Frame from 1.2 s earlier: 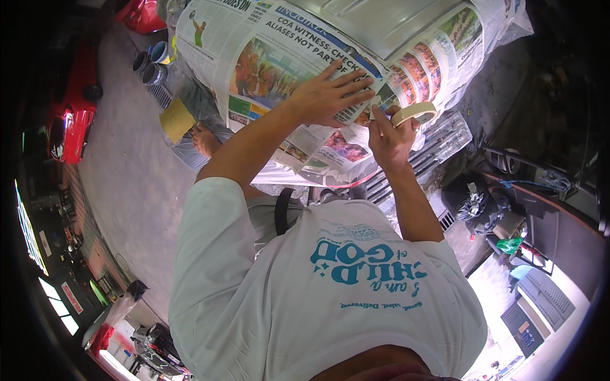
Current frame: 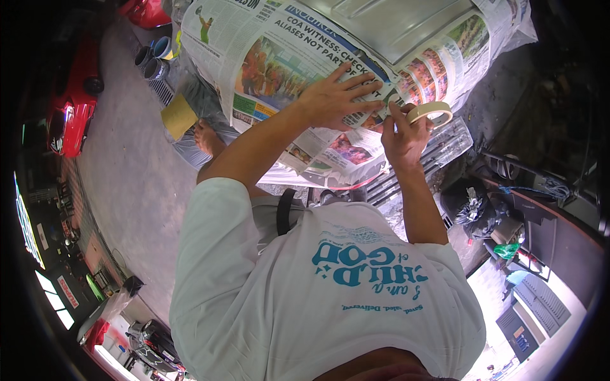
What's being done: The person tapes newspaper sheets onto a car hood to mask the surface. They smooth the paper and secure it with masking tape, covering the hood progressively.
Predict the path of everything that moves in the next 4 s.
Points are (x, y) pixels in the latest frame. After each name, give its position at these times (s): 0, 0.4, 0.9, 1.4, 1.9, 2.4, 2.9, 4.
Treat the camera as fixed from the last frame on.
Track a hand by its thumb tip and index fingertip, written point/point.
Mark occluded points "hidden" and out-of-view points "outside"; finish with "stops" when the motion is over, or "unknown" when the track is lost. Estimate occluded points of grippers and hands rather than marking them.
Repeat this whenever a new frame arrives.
roll of masking tape: (430, 115) (419, 116) (412, 111) (407, 114) (425, 111) (422, 114) (450, 176) hidden
right hand: (393, 117)/(391, 104) (384, 119)/(380, 107) (375, 120)/(375, 109) (363, 136)/(371, 111) (380, 118)/(383, 98) (387, 118)/(389, 97) (428, 178)/(448, 161) (426, 176)/(451, 164)

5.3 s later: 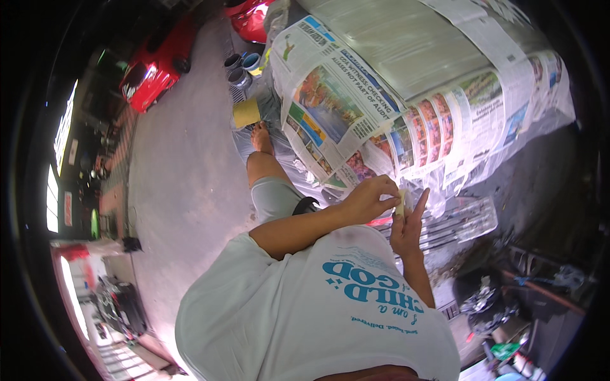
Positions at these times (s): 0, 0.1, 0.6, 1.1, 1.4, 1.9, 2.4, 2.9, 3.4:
roll of masking tape: (400, 205) (402, 206) (399, 205) (393, 220) stops
left hand: (396, 206)/(400, 195) (397, 205)/(399, 199) (397, 201)/(395, 196) (389, 195)/(384, 190) (386, 185)/(379, 187) (390, 202)/(388, 198) stops
right hand: (399, 213)/(427, 190) (399, 214)/(427, 191) (396, 202)/(398, 186) (391, 201)/(388, 205) stops

